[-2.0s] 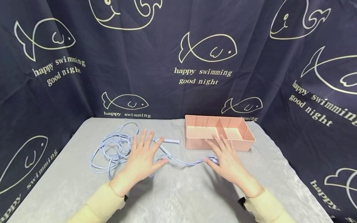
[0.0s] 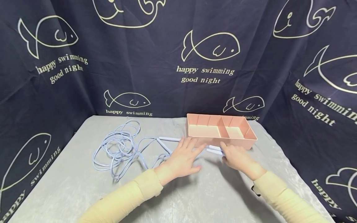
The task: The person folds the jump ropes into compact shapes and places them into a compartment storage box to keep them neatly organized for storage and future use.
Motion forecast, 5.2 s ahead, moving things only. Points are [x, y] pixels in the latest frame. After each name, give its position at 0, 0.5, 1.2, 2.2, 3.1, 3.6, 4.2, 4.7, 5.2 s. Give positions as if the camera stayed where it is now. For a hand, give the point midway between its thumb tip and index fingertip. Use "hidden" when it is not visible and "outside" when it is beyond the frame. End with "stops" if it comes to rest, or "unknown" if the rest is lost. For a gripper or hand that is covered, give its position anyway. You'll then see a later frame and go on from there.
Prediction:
light blue jump rope: [208, 150] [204, 143] [198, 142] [195, 135] [193, 138] [195, 143] [193, 141] [191, 143] [193, 141]
left hand: [207, 156] [204, 145] [196, 141] [194, 138] [179, 159] [180, 147] [190, 131] [191, 131] [194, 133]
right hand: [228, 155] [222, 146] [213, 142] [212, 135] [229, 125] [224, 127] [210, 131] [205, 134] [207, 136]

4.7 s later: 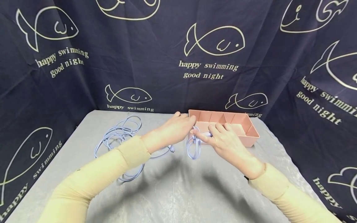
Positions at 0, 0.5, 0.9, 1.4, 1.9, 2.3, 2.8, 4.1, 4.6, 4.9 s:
light blue jump rope: [194, 142] [196, 141] [201, 134] [210, 128] [205, 131] [191, 143] [189, 147] [209, 118] [202, 129] [194, 142]
left hand: [193, 128] [196, 130] [190, 135] [195, 151] [200, 130] [191, 111] [191, 112] [196, 137] [199, 130] [197, 121]
right hand: [207, 132] [209, 133] [219, 127] [228, 121] [217, 128] [205, 136] [205, 141] [223, 120] [213, 127] [206, 135]

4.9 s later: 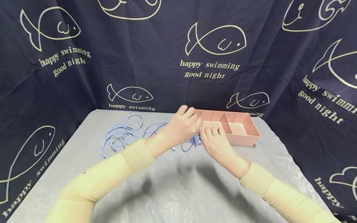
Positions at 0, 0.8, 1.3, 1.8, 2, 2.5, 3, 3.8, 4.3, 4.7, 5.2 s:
light blue jump rope: [195, 141] [190, 150] [201, 137] [203, 120] [203, 116] [197, 125] [193, 132] [186, 156] [189, 150] [195, 136] [206, 118]
left hand: [198, 120] [194, 118] [190, 130] [186, 144] [186, 150] [191, 148] [196, 134] [186, 116] [185, 119] [186, 126] [188, 134]
right hand: [207, 134] [203, 142] [211, 134] [212, 120] [216, 118] [211, 124] [202, 135] [197, 148] [198, 146] [206, 135] [217, 120]

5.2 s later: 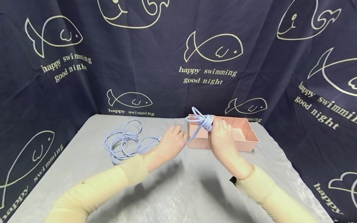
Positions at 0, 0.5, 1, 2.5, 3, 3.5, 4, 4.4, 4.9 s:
light blue jump rope: [205, 122] [200, 126] [188, 150] [205, 133] [211, 118] [202, 123] [191, 146] [186, 159] [188, 165]
left hand: [187, 139] [194, 137] [191, 132] [181, 134] [189, 136] [193, 138] [192, 128] [189, 120] [187, 121]
right hand: [215, 124] [214, 126] [200, 145] [209, 132] [219, 120] [217, 125] [203, 140] [197, 149] [195, 156]

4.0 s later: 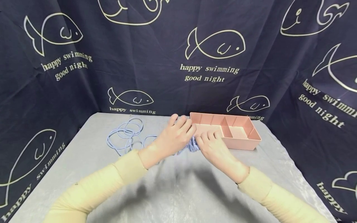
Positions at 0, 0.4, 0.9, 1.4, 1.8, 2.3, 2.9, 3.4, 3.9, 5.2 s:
light blue jump rope: [192, 146] [187, 158] [189, 164] [203, 142] [211, 120] [206, 121] [199, 142] [186, 163] [189, 160] [209, 126]
left hand: [193, 127] [190, 119] [188, 120] [183, 130] [189, 137] [195, 145] [198, 131] [192, 117] [191, 121] [195, 144]
right hand: [204, 139] [198, 148] [196, 155] [207, 137] [217, 121] [220, 123] [207, 136] [198, 155] [199, 152] [223, 122]

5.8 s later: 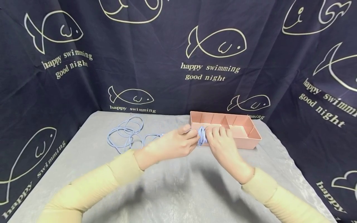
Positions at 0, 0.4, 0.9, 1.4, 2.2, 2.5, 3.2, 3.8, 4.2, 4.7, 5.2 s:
light blue jump rope: [202, 136] [195, 151] [196, 151] [199, 148] [207, 132] [207, 130] [205, 131] [204, 132] [201, 135] stops
left hand: [195, 139] [196, 137] [194, 129] [197, 128] [198, 132] [198, 133] [197, 139] [198, 137] [194, 132] [195, 136] [194, 137]
right hand: [214, 132] [208, 141] [206, 143] [206, 142] [214, 134] [215, 133] [217, 136] [216, 138] [213, 140] stops

